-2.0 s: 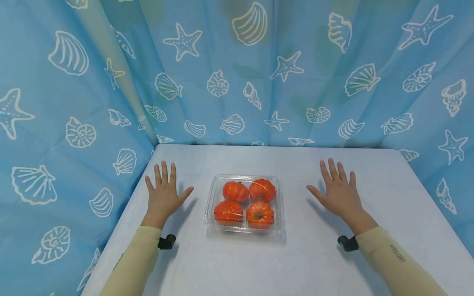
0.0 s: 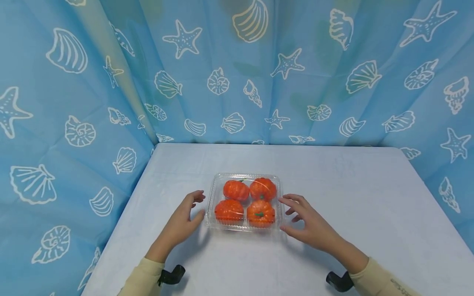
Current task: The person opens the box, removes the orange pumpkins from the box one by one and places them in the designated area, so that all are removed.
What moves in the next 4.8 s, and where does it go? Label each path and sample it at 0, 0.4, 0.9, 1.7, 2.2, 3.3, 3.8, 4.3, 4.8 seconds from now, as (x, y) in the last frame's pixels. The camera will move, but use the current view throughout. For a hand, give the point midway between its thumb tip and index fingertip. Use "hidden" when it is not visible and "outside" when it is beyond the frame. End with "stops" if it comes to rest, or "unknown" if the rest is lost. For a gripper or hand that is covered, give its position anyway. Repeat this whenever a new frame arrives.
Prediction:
left hand: (210, 199) (217, 205) (222, 209) (221, 207) (219, 205) stops
right hand: (280, 210) (276, 215) (272, 213) (270, 212) (269, 213) (270, 213) (269, 212) stops

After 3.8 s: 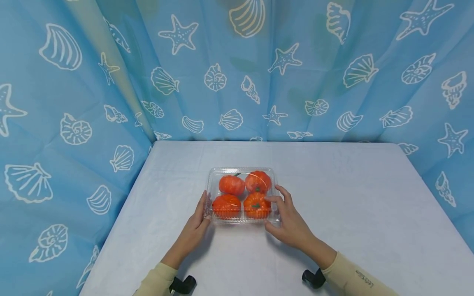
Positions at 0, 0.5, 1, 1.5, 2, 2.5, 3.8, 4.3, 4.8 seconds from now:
right hand: (268, 209) (267, 208) (270, 206) (271, 205) (272, 205) (274, 203) (281, 185) (281, 182) (280, 170)

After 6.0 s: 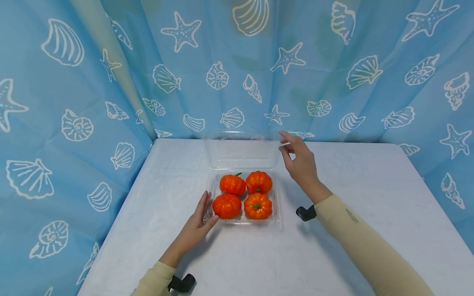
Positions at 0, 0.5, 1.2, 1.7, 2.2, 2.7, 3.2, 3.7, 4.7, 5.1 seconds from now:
right hand: (282, 140) (281, 137) (277, 152) (276, 157) (275, 161) (275, 162) (277, 163) (272, 169) (260, 183) (260, 183)

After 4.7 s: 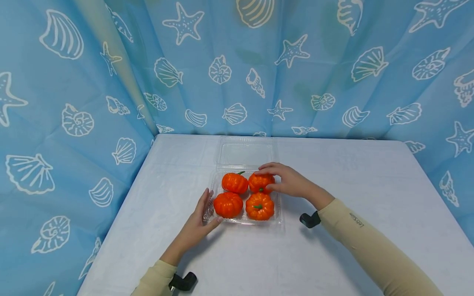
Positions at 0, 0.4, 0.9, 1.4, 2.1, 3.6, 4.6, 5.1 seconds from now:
small orange pumpkin: (261, 183) (261, 182) (261, 181) (262, 178) (267, 174) (295, 169) (302, 175) (302, 175)
right hand: (263, 180) (263, 180) (264, 179) (266, 175) (274, 169) (303, 162) (310, 168) (312, 168)

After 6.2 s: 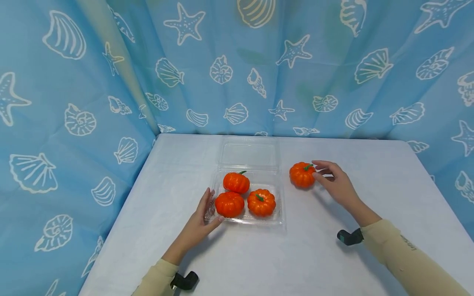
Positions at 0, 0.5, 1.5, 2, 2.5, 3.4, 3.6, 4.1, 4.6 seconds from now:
small orange pumpkin: (261, 202) (261, 202) (261, 202) (261, 202) (262, 203) (262, 203) (263, 201) (266, 197) (268, 193)
right hand: (313, 167) (302, 172) (274, 191) (264, 199) (263, 202) (263, 201) (264, 200) (267, 196) (270, 192)

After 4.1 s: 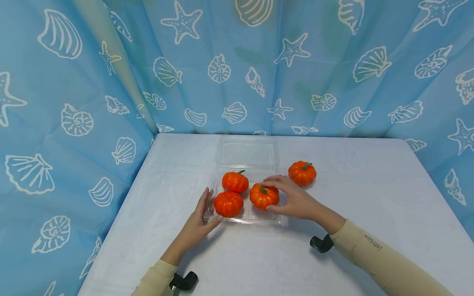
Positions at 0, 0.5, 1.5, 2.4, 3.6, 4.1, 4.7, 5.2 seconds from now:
small orange pumpkin: (264, 197) (267, 192) (281, 186) (308, 182) (330, 179) (327, 178) stops
right hand: (266, 195) (269, 192) (282, 185) (308, 182) (329, 176) stops

